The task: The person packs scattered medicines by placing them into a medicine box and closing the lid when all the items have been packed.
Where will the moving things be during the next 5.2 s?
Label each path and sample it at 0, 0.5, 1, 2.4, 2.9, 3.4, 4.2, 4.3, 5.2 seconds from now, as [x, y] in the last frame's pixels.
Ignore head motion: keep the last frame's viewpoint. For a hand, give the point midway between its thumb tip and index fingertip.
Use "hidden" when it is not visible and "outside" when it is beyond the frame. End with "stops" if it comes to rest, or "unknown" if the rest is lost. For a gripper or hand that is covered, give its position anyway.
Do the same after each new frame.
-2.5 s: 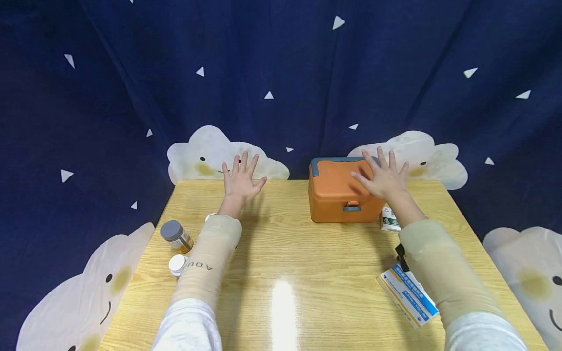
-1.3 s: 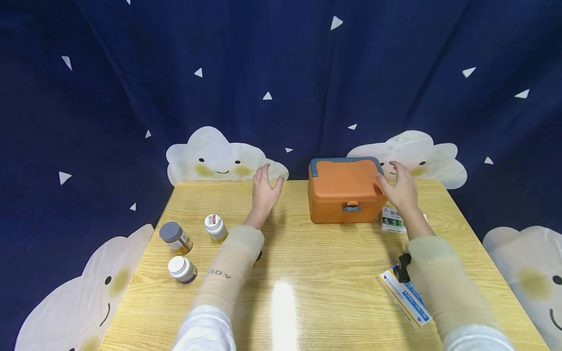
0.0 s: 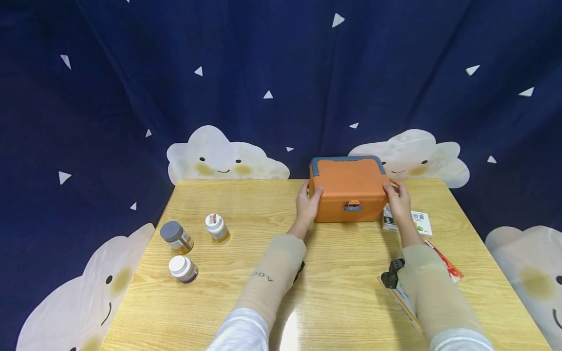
orange medicine box with hinged lid: [349, 189] [349, 189] [348, 189] [340, 197] [335, 203] [329, 208] [321, 217] [320, 218] [313, 228]
left hand: [317, 183] [319, 184] [318, 184] [307, 193] [301, 198] [295, 205] [286, 217] [285, 218] [277, 228]
right hand: [390, 181] [390, 182] [389, 183] [379, 193] [374, 199] [369, 205] [362, 214] [361, 216] [356, 227]

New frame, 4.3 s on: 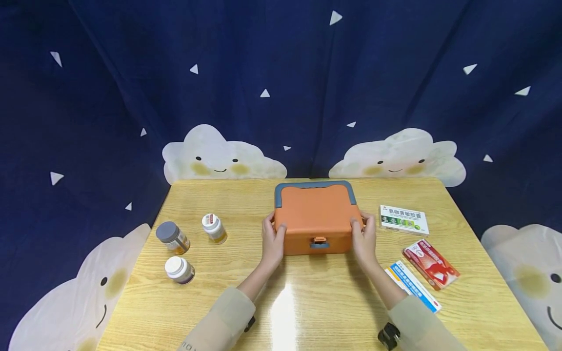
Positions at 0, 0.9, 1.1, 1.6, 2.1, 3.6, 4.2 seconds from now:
orange medicine box with hinged lid: [317, 217] [311, 228] [310, 229] stops
left hand: [282, 218] [275, 228] [274, 230] [271, 233] [271, 235] [275, 235] [276, 231]
right hand: [358, 215] [354, 226] [353, 228] [352, 233] [352, 234] [344, 235] [345, 232]

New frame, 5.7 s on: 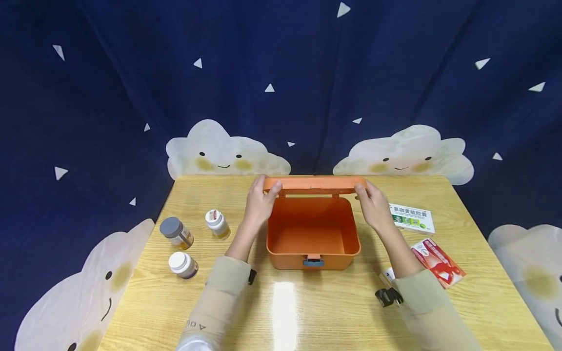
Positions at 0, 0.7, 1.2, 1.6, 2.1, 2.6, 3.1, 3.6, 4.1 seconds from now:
left hand: [277, 180] [271, 168] [274, 170] [274, 175] [275, 178] [273, 183] [277, 189] stops
right hand: [358, 185] [359, 167] [355, 171] [350, 177] [348, 179] [343, 184] [344, 193] stops

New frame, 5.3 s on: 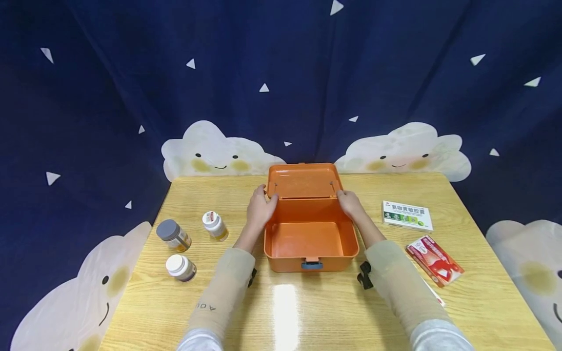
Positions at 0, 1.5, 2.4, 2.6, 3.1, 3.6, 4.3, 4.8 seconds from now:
blue and white medicine carton: [434, 294] [434, 294] [434, 294] [434, 294] [434, 294] [434, 294] [434, 294] [407, 289]
left hand: [273, 190] [270, 229] stops
right hand: [341, 195] [342, 193] [353, 187] [357, 194] [373, 219] [386, 241] [392, 264] [396, 272]

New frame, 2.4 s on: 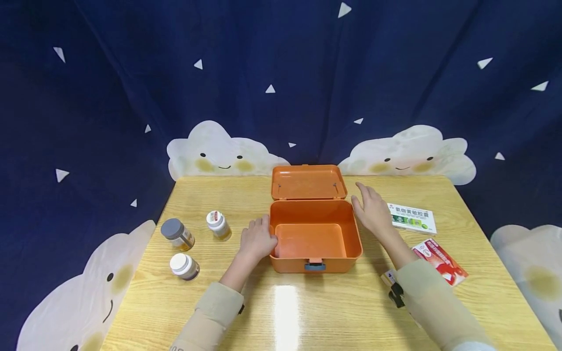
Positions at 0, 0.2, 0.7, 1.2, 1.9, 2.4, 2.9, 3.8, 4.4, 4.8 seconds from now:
blue and white medicine carton: [389, 279] [389, 279] [389, 279] [389, 279] [389, 279] [411, 292] [412, 292] [411, 290] [410, 286] [411, 275]
right hand: [357, 189] [361, 196] [377, 221] [390, 243] [395, 266] [400, 275] [402, 278] [404, 279] [404, 274] [403, 263]

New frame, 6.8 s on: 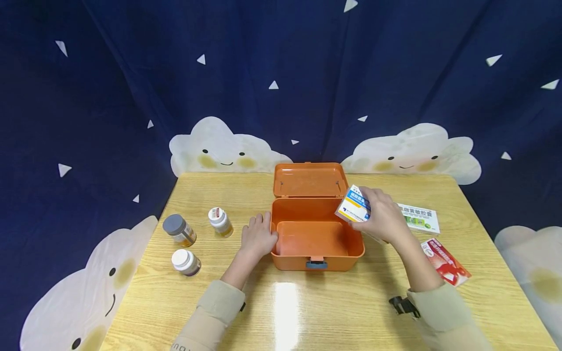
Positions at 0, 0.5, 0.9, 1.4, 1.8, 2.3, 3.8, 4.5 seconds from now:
blue and white medicine carton: [364, 212] [346, 207] [335, 208] [330, 212] [327, 217] [325, 224] [323, 234] [323, 235]
right hand: [358, 206] [338, 204] [325, 206] [318, 211] [315, 216] [312, 224] [312, 236] [313, 236]

